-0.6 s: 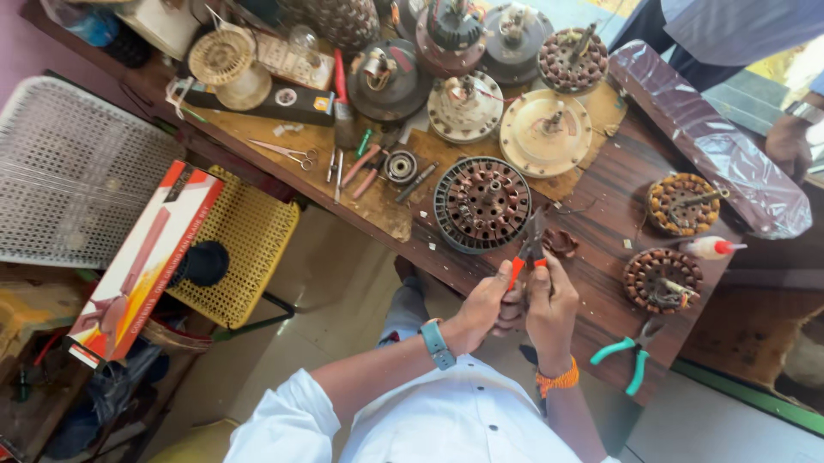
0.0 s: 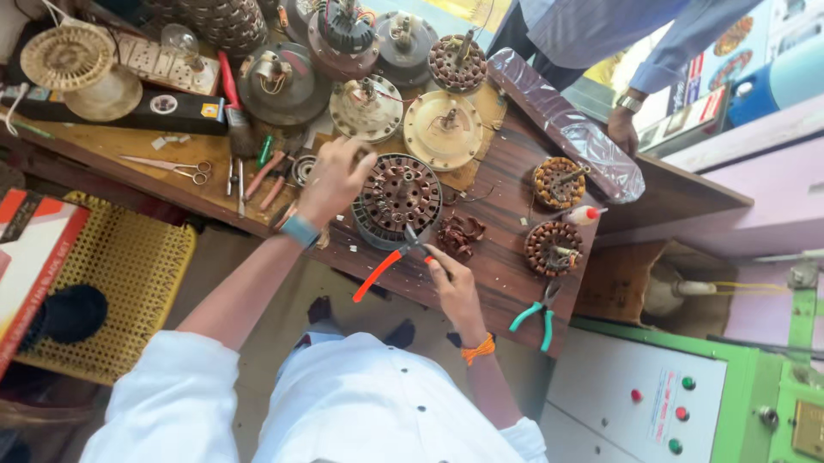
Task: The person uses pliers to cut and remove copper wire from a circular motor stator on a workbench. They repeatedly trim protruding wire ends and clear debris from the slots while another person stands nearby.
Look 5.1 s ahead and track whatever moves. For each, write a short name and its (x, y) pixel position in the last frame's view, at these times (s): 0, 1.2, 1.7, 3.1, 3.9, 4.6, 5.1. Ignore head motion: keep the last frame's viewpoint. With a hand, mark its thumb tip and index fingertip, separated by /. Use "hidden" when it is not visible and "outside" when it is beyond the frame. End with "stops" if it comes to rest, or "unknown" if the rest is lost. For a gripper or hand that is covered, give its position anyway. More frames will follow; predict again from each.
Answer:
orange-handled cutting pliers: (407, 251) (407, 248) (417, 242) (410, 262) (462, 262) (409, 246) (396, 254)
copper-wound stator in grey housing: (398, 199) (408, 208) (397, 193) (412, 205) (390, 204) (379, 198) (388, 204)
left hand: (373, 157)/(367, 155) (425, 161)/(417, 158) (370, 228)/(360, 230) (436, 198)/(428, 160) (397, 199)/(392, 171) (378, 236)/(369, 239) (393, 152)/(385, 164)
right hand: (434, 264)/(431, 248) (431, 258)/(434, 255) (451, 252)/(435, 250) (394, 278)/(402, 285) (456, 270)/(442, 276) (442, 258)/(438, 241) (427, 264)/(414, 259)

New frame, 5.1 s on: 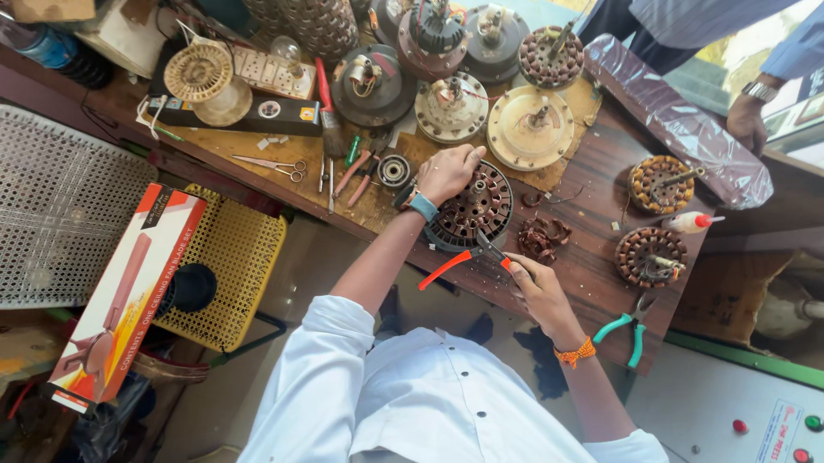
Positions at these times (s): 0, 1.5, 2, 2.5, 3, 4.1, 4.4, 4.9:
orange-handled cutting pliers: (479, 255) (473, 243) (495, 249) (486, 258) (477, 263) (498, 259) (523, 263) (518, 231)
left hand: (480, 151)/(470, 163) (433, 180)/(424, 180) (477, 313)/(478, 313) (426, 250)/(429, 249) (476, 159)/(467, 150) (461, 162)/(459, 153) (448, 155)/(442, 150) (501, 241)/(507, 276)
right hand: (512, 267)/(496, 260) (511, 250)/(491, 241) (507, 255)/(489, 255) (480, 289)/(469, 281) (473, 287)/(458, 286) (491, 278)/(497, 262) (516, 273)/(509, 272) (535, 238)/(532, 220)

